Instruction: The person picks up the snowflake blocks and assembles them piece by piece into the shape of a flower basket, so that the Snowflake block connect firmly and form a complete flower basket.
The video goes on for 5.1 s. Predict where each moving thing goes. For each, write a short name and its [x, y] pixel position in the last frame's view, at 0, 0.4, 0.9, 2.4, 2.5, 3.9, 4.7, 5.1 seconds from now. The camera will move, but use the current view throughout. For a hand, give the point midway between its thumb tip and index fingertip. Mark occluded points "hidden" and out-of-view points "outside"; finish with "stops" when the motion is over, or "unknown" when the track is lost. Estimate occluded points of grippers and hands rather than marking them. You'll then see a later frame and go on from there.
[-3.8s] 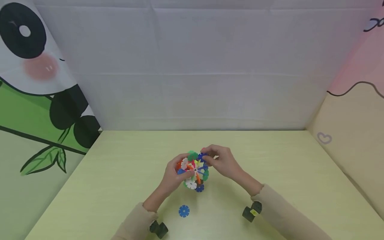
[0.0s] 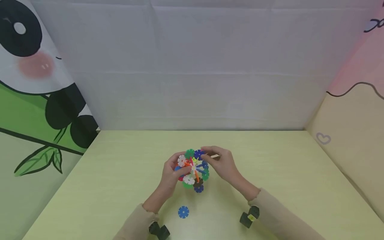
multicolored snowflake block basket: [193, 169] [192, 164] [194, 171] [173, 167] [174, 167] [196, 165] stops
dark blue snowflake block: [199, 155] [196, 150] [194, 156] [168, 154] [170, 154] [195, 151] stops
dark blue snowflake block: [199, 189] [199, 189] [199, 189] [201, 190] [200, 186] [204, 151] [205, 155] [205, 155]
left hand: [185, 160] [184, 158] [185, 163] [161, 159] [162, 159] [189, 154] stops
right hand: [196, 153] [196, 160] [197, 160] [195, 187] [196, 184] [200, 151] [202, 152] [202, 154]

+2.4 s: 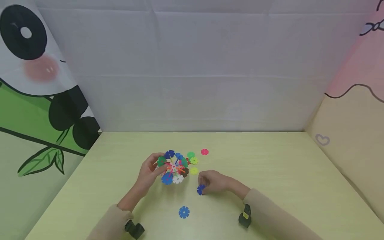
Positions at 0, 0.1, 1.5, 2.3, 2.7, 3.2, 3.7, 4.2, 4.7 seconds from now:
multicolored snowflake block basket: [174, 167] [175, 167] [196, 165] [197, 168] [197, 168] [195, 170] [194, 177] [189, 164] [193, 163]
dark blue snowflake block: [169, 155] [171, 154] [195, 151] [196, 153] [195, 154] [194, 156] [193, 162] [186, 151] [187, 152]
dark blue snowflake block: [201, 190] [201, 186] [205, 151] [206, 155] [205, 155] [205, 159] [201, 164] [197, 151] [197, 149]
left hand: [162, 159] [163, 159] [190, 154] [191, 155] [190, 155] [190, 157] [191, 165] [183, 155] [184, 156]
right hand: [196, 188] [196, 184] [200, 151] [202, 152] [202, 154] [201, 158] [198, 163] stops

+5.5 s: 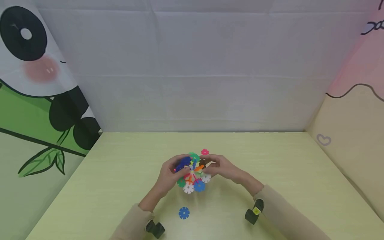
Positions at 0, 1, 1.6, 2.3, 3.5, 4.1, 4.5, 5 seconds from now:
multicolored snowflake block basket: [193, 174] [179, 174] [189, 171] [197, 170] [195, 178] [195, 177] [195, 179] [180, 176]
dark blue snowflake block: [181, 166] [167, 167] [176, 163] [183, 161] [183, 171] [183, 171] [184, 172] [168, 171]
dark blue snowflake block: [187, 161] [173, 162] [182, 158] [191, 156] [188, 164] [189, 163] [190, 165] [174, 164]
pink snowflake block: [205, 152] [206, 154] [210, 155] [206, 152] [198, 161] [199, 161] [198, 163] [184, 163]
left hand: [185, 162] [172, 162] [181, 158] [188, 156] [191, 167] [189, 168] [189, 170] [173, 170]
right hand: [197, 163] [200, 153] [205, 155] [201, 152] [193, 160] [194, 161] [193, 164] [197, 158]

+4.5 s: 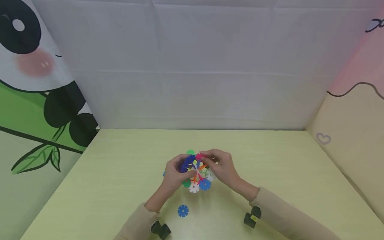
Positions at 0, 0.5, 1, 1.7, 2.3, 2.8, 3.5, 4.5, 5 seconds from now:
multicolored snowflake block basket: [196, 173] [180, 171] [159, 170] [165, 170] [179, 168] [189, 166] [189, 164] [192, 166] [192, 167]
dark blue snowflake block: [184, 167] [168, 166] [146, 165] [152, 165] [166, 163] [175, 161] [176, 161] [179, 163] [179, 164]
dark blue snowflake block: [190, 159] [174, 159] [151, 159] [157, 159] [171, 155] [180, 154] [180, 153] [182, 154] [182, 156]
pink snowflake block: [199, 157] [184, 158] [160, 156] [167, 157] [182, 153] [191, 151] stops
yellow snowflake block: [193, 158] [193, 158] [193, 158] [196, 156] [200, 153] stops
left hand: [190, 164] [174, 165] [151, 165] [157, 164] [172, 161] [181, 159] [181, 158] [185, 158] [185, 160]

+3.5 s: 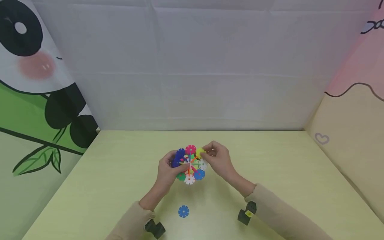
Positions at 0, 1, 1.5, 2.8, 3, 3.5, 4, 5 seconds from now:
dark blue snowflake block: [176, 161] [179, 163] [179, 164] [181, 165] [182, 164] stops

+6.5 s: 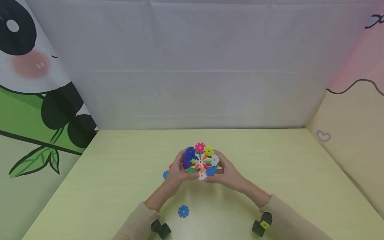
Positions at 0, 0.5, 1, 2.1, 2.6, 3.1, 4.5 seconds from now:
multicolored snowflake block basket: [201, 162] [203, 161] [209, 161] [245, 159] [247, 160] [246, 165] [246, 165]
dark blue snowflake block: [188, 161] [191, 159] [199, 157] [235, 156] [236, 157] [235, 160] [235, 160]
dark blue snowflake block: [191, 152] [194, 151] [201, 150] [237, 150] [238, 151] [238, 155] [238, 155]
pink snowflake block: [200, 147] [203, 146] [210, 146] [243, 147] [244, 148] [244, 152] [244, 152]
yellow snowflake block: [209, 151] [211, 149] [219, 150] [251, 151] [252, 152] [252, 156] [252, 156]
blue snowflake block: [184, 211] [184, 211] [184, 211] [184, 211] [184, 211] [184, 211] [178, 219]
left hand: [191, 159] [193, 159] [200, 157] [234, 157] [237, 158] [214, 157] [175, 216]
right hand: [200, 162] [205, 159] [214, 157] [246, 156] [249, 157] [251, 148] [206, 173]

